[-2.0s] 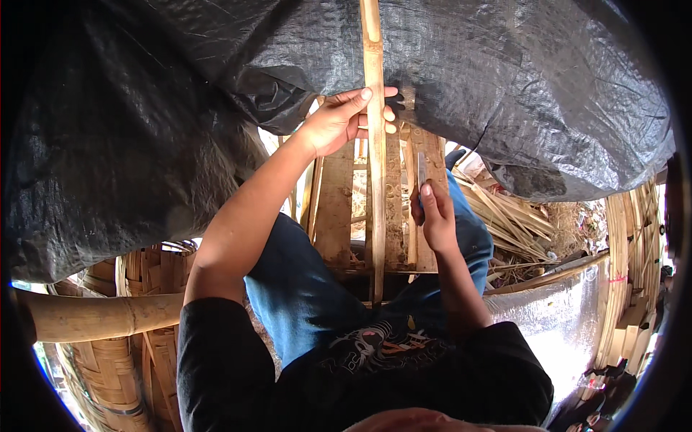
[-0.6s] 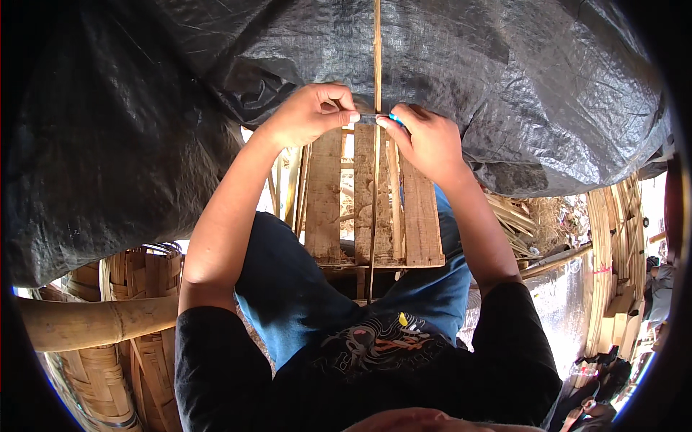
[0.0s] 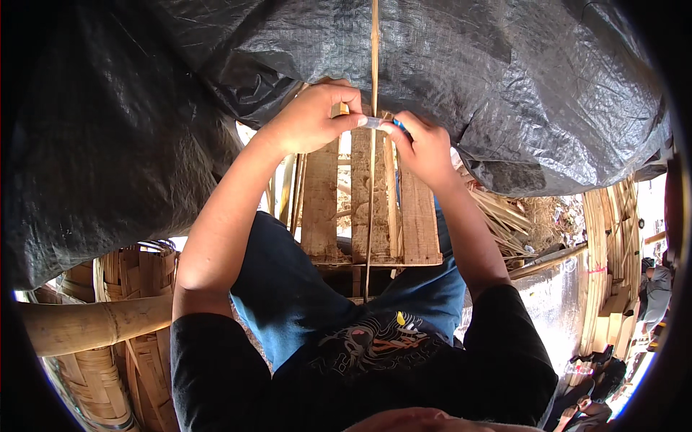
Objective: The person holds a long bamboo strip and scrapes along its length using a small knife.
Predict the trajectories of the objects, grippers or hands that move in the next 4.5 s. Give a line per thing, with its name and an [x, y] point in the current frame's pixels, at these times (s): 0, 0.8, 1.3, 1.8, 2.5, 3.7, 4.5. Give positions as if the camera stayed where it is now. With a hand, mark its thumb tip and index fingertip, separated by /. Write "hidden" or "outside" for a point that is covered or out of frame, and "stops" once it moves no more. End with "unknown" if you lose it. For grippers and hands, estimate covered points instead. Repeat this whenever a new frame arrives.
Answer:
small knife with blue handle: [387, 124] [367, 133] [363, 123] [366, 147] [374, 164] [377, 191] [381, 184]
left hand: [364, 118]/[352, 117] [340, 126]/[328, 123] [338, 121]/[330, 114] [339, 144]/[334, 138] [347, 164]/[342, 157] [351, 191]/[345, 183] [348, 192]/[341, 186]
right hand: [384, 127]/[398, 124] [365, 135]/[381, 131] [362, 127]/[381, 120] [364, 149]/[384, 144] [370, 168]/[391, 171] [376, 195]/[394, 199] [380, 195]/[395, 198]

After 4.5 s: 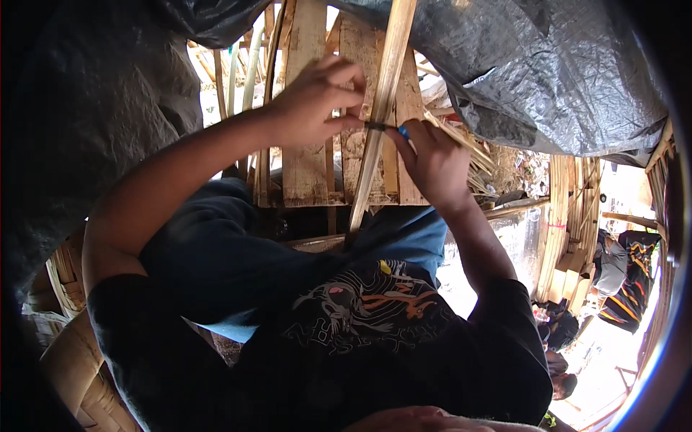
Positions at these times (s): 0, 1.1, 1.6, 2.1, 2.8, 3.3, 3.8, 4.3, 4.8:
long bamboo strip: [382, 106] [382, 106] [397, 55] [408, 30] [388, 11] outside outside outside outside
small knife with blue handle: [394, 130] [395, 164] [429, 142] outside outside hidden hidden hidden hidden
left hand: [351, 134]/[344, 127] [356, 27]/[349, 3] [410, 55]/[402, 53] [433, 32]/[411, 59] [413, 35]/[392, 60] [402, 35]/[385, 59] stops
right hand: [391, 143]/[408, 147] [406, 176]/[404, 157] [433, 153]/[431, 139] [456, 13]/[464, 0] outside unknown

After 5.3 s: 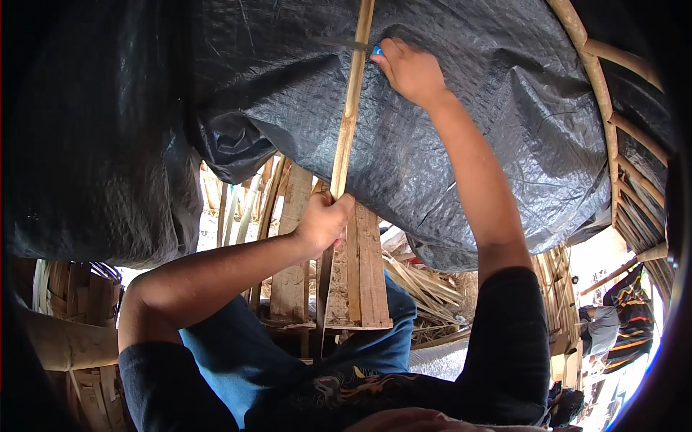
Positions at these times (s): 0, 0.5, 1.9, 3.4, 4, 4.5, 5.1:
long bamboo strip: [339, 179] [353, 176] [356, 174] [336, 182] [352, 189] [357, 187] [353, 194]
small knife with blue handle: [370, 49] [402, 53] outside [422, 181] [377, 275] stops
left hand: [352, 198]/[340, 216] [366, 204]/[359, 219] [374, 184]/[360, 212] [355, 193]/[351, 207] [346, 180]/[372, 203] [352, 176]/[357, 200] [359, 180]/[354, 200]
right hand: [372, 57]/[388, 51] [401, 53]/[412, 57] outside [427, 190]/[429, 189] [378, 277]/[374, 276] stops

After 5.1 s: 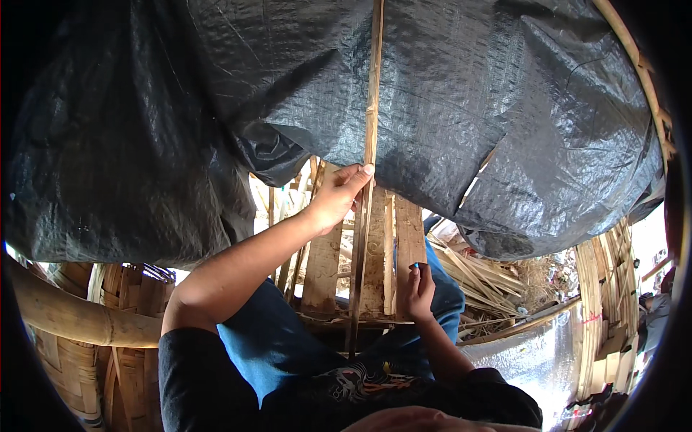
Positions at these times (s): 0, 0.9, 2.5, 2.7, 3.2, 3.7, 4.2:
long bamboo strip: [368, 181] [368, 187] [370, 184] [371, 183] [370, 186] [369, 189] [356, 191]
small knife with blue handle: [416, 267] [421, 195] [387, 169] [386, 132] [386, 158] [384, 212] [364, 235]
left hand: [371, 166]/[372, 188] [354, 151]/[355, 152] [368, 156]/[370, 168] [367, 156]/[371, 168] [367, 154]/[370, 168] [366, 155]/[370, 168] [357, 155]/[360, 164]
right hand: [417, 268]/[413, 269] [425, 201]/[423, 195] [387, 166]/[390, 177] [387, 140]/[391, 152] [387, 163]/[392, 174] [383, 209]/[385, 217] [367, 230]/[375, 237]

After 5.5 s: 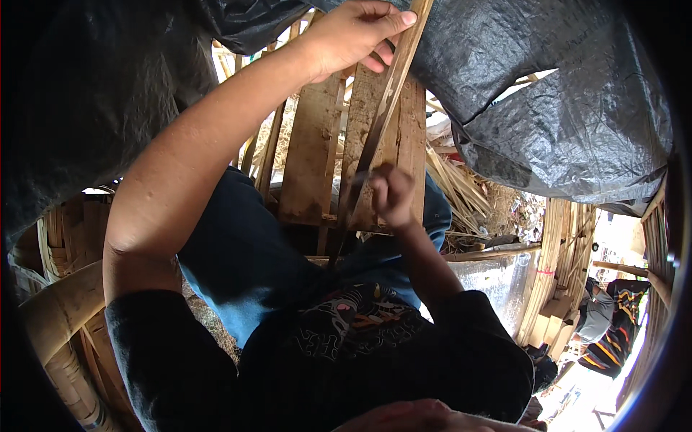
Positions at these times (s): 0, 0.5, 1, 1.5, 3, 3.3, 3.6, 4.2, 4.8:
long bamboo strip: [384, 113] [383, 117] [381, 118] [380, 122] [382, 91] [380, 90] [382, 87] stops
small knife with blue handle: [368, 177] [371, 181] [360, 201] [349, 221] [421, 18] outside [414, 37] [410, 51] [407, 47]
left hand: [416, 19]/[406, 37] [418, 22]/[407, 37] [409, 15]/[406, 40] [410, 13]/[407, 39] [402, 19]/[394, 35] stops
right hand: [364, 177]/[369, 176] [372, 171]/[377, 174] [359, 190]/[369, 190] [351, 212]/[362, 207] [420, 21]/[404, 36] outside/[411, 6] [413, 37]/[404, 52] [408, 53]/[398, 67] [406, 49]/[397, 65]

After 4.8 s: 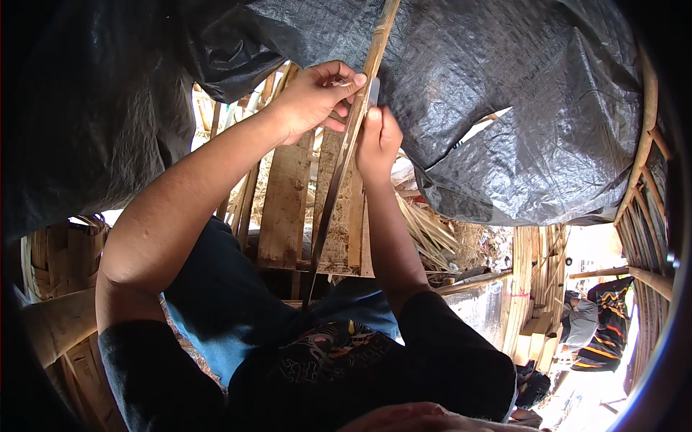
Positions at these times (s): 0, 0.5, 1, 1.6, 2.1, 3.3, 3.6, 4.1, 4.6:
small knife with blue handle: [373, 104] [366, 127] [362, 142] [359, 155] [350, 170] [337, 205] [342, 156] [338, 183] [341, 196]
right hand: [372, 107]/[363, 121] [366, 128]/[358, 139] [359, 143]/[353, 156] [358, 152]/[355, 163] [350, 168]/[351, 177] [340, 198]/[339, 207] [339, 161]/[341, 168] [340, 189]/[341, 194] [338, 200]/[340, 204]

